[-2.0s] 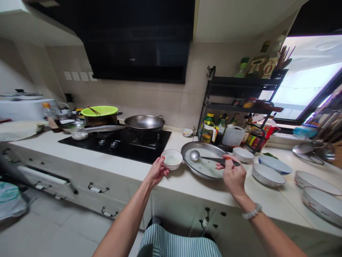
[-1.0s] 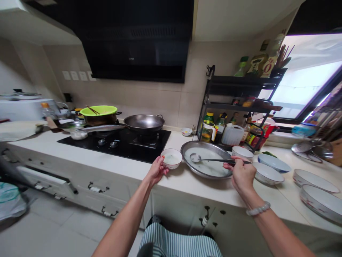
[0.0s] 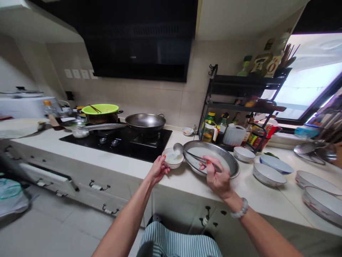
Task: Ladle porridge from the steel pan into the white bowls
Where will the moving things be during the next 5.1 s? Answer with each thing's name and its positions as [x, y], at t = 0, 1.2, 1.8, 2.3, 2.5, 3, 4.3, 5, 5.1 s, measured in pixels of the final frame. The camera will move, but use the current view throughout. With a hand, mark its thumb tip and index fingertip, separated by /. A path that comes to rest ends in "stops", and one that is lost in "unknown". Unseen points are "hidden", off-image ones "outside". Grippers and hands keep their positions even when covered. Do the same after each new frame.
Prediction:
steel ladle: [196, 157] [217, 161] [218, 161] [217, 156] [208, 152] [194, 163] [220, 163] [221, 159] [220, 158]
right hand: [206, 162]/[201, 158] [235, 157]/[232, 158] [236, 157]/[234, 158] [236, 152]/[233, 153] [227, 147]/[224, 149] [208, 172]/[201, 167] [238, 160]/[237, 160] [240, 155]/[238, 156] [239, 153]/[237, 154]

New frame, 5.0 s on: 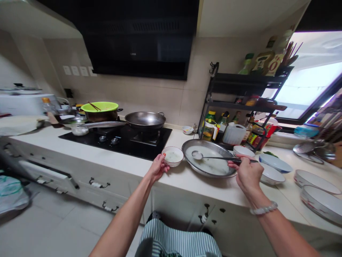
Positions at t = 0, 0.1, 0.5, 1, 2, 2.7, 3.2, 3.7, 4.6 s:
steel ladle: [221, 158] [220, 156] [204, 149] [192, 157] [217, 159] [220, 161] [221, 158] [210, 148] [214, 154]
right hand: [240, 154]/[238, 155] [239, 152]/[237, 153] [222, 144]/[220, 145] [204, 169]/[197, 164] [232, 157]/[230, 156] [237, 156]/[235, 157] [239, 155]/[237, 155] [229, 144]/[226, 145] [230, 153]/[228, 153]

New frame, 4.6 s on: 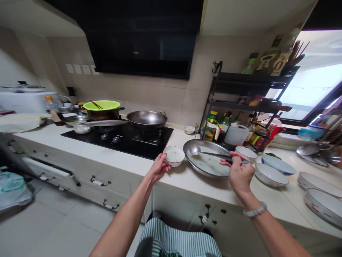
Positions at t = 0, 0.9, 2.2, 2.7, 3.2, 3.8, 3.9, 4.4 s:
steel ladle: [216, 155] [222, 160] [201, 152] [214, 152] [215, 162] [222, 161] stops
right hand: [233, 153]/[230, 154] [239, 158]/[237, 158] [214, 153]/[210, 152] [231, 152]/[228, 152] [229, 158]/[226, 159] [240, 159]/[237, 157] [240, 158]/[237, 158] [241, 155]/[240, 156]

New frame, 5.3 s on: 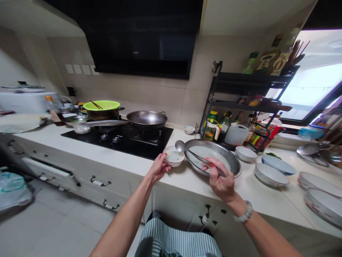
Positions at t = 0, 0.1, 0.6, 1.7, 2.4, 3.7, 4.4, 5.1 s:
steel ladle: [198, 157] [203, 155] [219, 163] [226, 162] [203, 151] [219, 162] [223, 161] [201, 152]
right hand: [211, 165]/[206, 161] [221, 157]/[216, 155] [233, 162]/[231, 161] [245, 159]/[242, 159] [219, 146]/[216, 147] [236, 159]/[234, 159] [241, 157]/[239, 158] [216, 152]/[211, 151]

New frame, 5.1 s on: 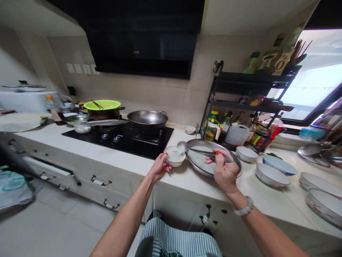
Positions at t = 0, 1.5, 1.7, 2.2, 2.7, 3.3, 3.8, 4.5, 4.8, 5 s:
steel ladle: [202, 152] [223, 163] [226, 162] [228, 161] [221, 154] [199, 155] [216, 155] [224, 165] [228, 163] [229, 163]
right hand: [217, 152]/[212, 151] [242, 160]/[240, 160] [245, 160]/[243, 159] [248, 159]/[245, 158] [240, 153]/[238, 150] [209, 161]/[205, 157] [232, 155]/[229, 154] [241, 161]/[239, 162] [247, 161]/[244, 160] [248, 160]/[245, 161]

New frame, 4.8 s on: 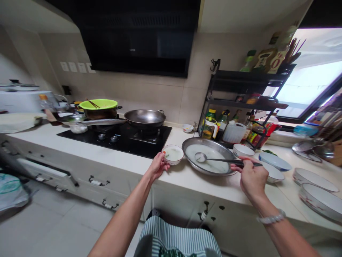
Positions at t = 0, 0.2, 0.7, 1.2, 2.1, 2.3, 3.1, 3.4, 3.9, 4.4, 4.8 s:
small white porridge bowl: [173, 155] [173, 155] [173, 154] [173, 154] [172, 154] [171, 153] [170, 143] [172, 141] [175, 138] [178, 139] [178, 138]
steel ladle: [225, 161] [226, 161] [227, 157] [211, 144] [221, 152] [228, 155] [240, 168] stops
left hand: [166, 151]/[164, 155] [166, 151]/[164, 155] [166, 151]/[164, 155] [166, 151]/[164, 155] [166, 152]/[165, 154] [166, 153]/[167, 153] [167, 144]/[166, 143] [170, 141]/[169, 141] [173, 138]/[172, 138] [177, 137]/[176, 137] [178, 138]/[176, 137]
right hand: [243, 158]/[240, 157] [244, 157]/[241, 158] [246, 155]/[244, 154] [230, 139]/[228, 139] [241, 154]/[233, 152] [252, 158]/[244, 156] [268, 176]/[260, 173] [268, 175]/[260, 173] [265, 177]/[258, 177] [266, 176]/[260, 177] [264, 175]/[259, 177]

